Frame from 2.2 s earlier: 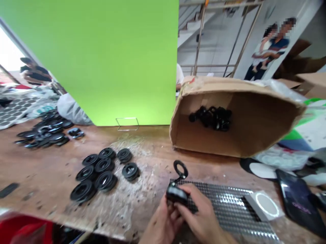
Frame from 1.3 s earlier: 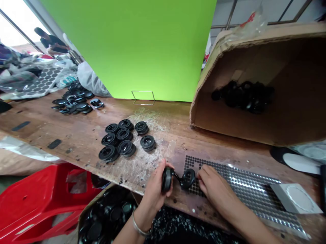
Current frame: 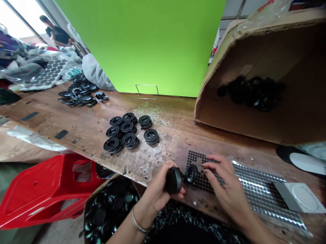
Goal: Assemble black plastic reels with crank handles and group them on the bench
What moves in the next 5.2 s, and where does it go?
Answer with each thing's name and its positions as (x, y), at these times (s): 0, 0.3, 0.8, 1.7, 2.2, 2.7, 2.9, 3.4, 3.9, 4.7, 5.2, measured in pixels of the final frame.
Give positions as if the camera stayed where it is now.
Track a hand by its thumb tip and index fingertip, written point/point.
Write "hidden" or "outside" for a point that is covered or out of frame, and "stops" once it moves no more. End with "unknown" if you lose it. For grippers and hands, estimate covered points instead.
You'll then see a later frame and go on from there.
black plastic reel with crank handle: (175, 180) (167, 175) (170, 175) (168, 176) (182, 182) (160, 172) (163, 173) (166, 171) (169, 173) (173, 175) (167, 171)
left hand: (173, 163)/(177, 169) (160, 153)/(169, 164) (161, 154)/(169, 163) (162, 155)/(171, 164) (184, 187)/(186, 188) (151, 151)/(168, 160) (158, 152)/(167, 167) (162, 151)/(168, 163) (164, 155)/(168, 166) (166, 157)/(171, 165) (159, 153)/(167, 162)
right hand: (205, 174)/(199, 170) (199, 170)/(197, 173) (195, 174)/(193, 178) (190, 179)/(186, 163) (186, 169)/(183, 162) (199, 167)/(197, 171) (206, 166)/(204, 168) (201, 171)/(199, 176) (200, 171)/(200, 176) (192, 183)/(183, 173) (206, 167)/(206, 169)

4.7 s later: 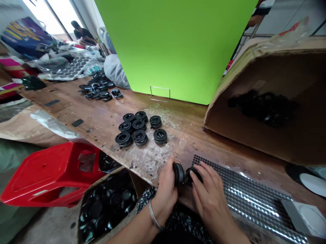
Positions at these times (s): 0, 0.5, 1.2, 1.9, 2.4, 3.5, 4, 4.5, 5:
black plastic reel with crank handle: (179, 174) (174, 170) (174, 170) (182, 176) (176, 172) (170, 176) (163, 168) (159, 171) (153, 176)
left hand: (175, 156)/(179, 165) (168, 152)/(175, 161) (169, 153)/(175, 163) (177, 157)/(183, 167) (174, 154)/(178, 165) (167, 168)/(170, 161) (164, 163)/(165, 157) (167, 181)/(159, 159) (160, 179)/(158, 159)
right hand: (197, 185)/(190, 173) (213, 172)/(211, 174) (208, 175)/(207, 178) (192, 182)/(190, 187) (194, 194)/(186, 177) (179, 168)/(176, 171) (173, 152)/(177, 166) (152, 148)/(155, 156) (155, 152)/(156, 157)

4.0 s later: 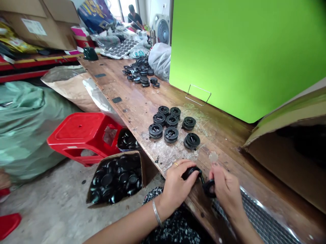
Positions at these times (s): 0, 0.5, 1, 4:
black plastic reel with crank handle: (194, 176) (186, 174) (178, 176) hidden
left hand: (196, 171)/(198, 165) (189, 189)/(186, 162) (183, 183)/(186, 162) unknown
right hand: (213, 164)/(211, 181) (186, 149)/(184, 158) (185, 154)/(183, 158) unknown

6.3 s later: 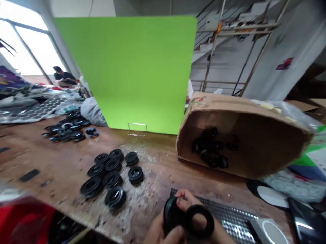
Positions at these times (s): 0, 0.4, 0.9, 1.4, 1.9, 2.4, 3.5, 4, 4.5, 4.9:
black plastic reel with crank handle: (177, 216) (164, 212) (153, 225) (158, 230) (165, 237) (167, 242) (161, 235) (161, 240) (163, 237) outside
right hand: (180, 202)/(178, 202) (198, 189)/(188, 195) (189, 212)/(189, 217) (191, 212)/(190, 215) (179, 220)/(180, 225) (177, 231)/(172, 229) (173, 229)/(168, 228) (169, 237)/(166, 240) (175, 227)/(171, 229) (172, 239)/(176, 235)

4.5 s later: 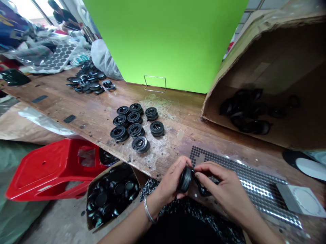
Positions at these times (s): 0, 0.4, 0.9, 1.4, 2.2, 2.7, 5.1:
black plastic reel with crank handle: (186, 179) (193, 191) (188, 184) (177, 173) (176, 168) (184, 173) (174, 168)
left hand: (186, 157)/(191, 167) (196, 170)/(194, 176) (188, 161)/(196, 172) (177, 157)/(185, 165) (169, 148)/(179, 157) (179, 153)/(185, 162) (166, 149)/(172, 161)
right hand: (198, 174)/(195, 175) (196, 183)/(199, 180) (209, 175)/(202, 178) (220, 166)/(216, 168) (203, 171)/(203, 172) (200, 178)/(194, 173) (187, 184)/(179, 177)

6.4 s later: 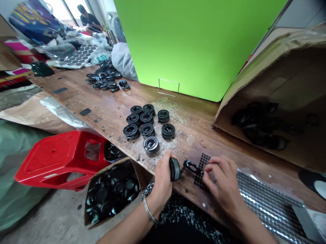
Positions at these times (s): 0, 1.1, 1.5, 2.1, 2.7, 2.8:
black plastic reel with crank handle: (176, 169) (169, 170) (166, 170) (173, 170) (175, 160) (173, 152)
left hand: (171, 150)/(176, 162) (166, 149)/(174, 163) (167, 172)/(169, 152) (178, 177)/(173, 159) (170, 170)/(170, 150) (164, 160)/(170, 145)
right hand: (207, 170)/(206, 172) (189, 166)/(181, 153) (170, 161)/(168, 159) (174, 155)/(167, 144) (181, 149)/(181, 144) (184, 153)/(183, 149)

